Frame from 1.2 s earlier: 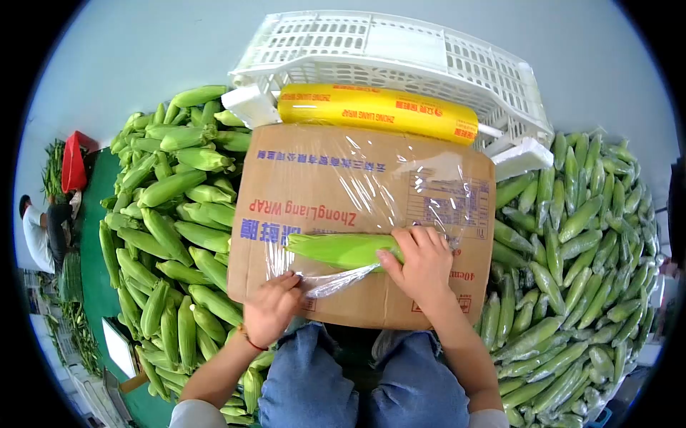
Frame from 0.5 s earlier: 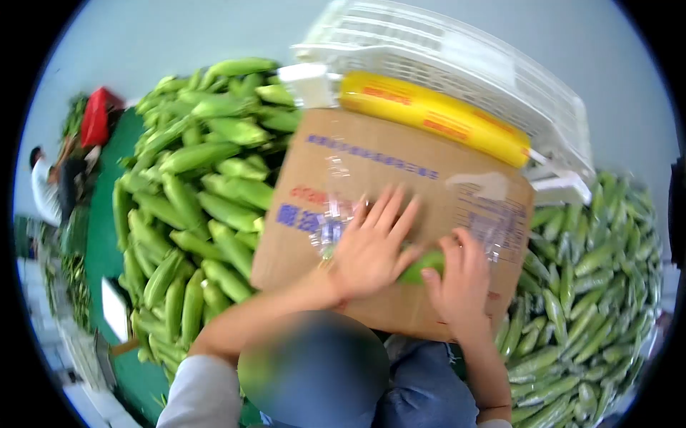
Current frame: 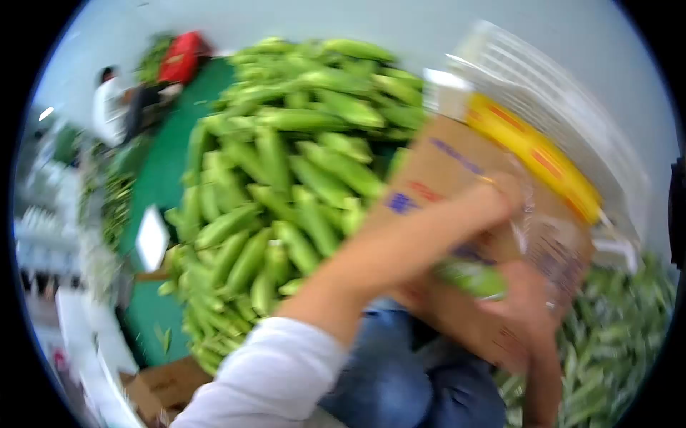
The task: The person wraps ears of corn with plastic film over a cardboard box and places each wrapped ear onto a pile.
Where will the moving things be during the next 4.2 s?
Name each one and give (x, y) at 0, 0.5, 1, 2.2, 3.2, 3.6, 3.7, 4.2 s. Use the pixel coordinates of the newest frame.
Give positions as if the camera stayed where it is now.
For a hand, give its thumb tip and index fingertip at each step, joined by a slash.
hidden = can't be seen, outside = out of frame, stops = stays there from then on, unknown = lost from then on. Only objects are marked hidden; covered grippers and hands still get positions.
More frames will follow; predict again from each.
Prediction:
green ear of corn: (469, 277) (512, 292) (508, 299) (551, 299) hidden hidden hidden hidden
clear plastic film sheet: (525, 219) (523, 208) (523, 208) (523, 208) (520, 202) (490, 226) (481, 235) (477, 231)
left hand: (511, 205)/(513, 198) (520, 243)/(535, 203) (455, 250)/(459, 262) (422, 268)/(432, 256) (475, 194)/(485, 175) (401, 222)/(403, 223) (377, 263)/(380, 263) (283, 266)/(263, 250)
right hand: (480, 304)/(496, 279) (514, 297)/(476, 288) (547, 306)/(551, 291) (541, 319)/(551, 311) (547, 284)/(555, 274) (550, 335)/(550, 336) (529, 350)/(530, 351) (516, 347)/(516, 347)

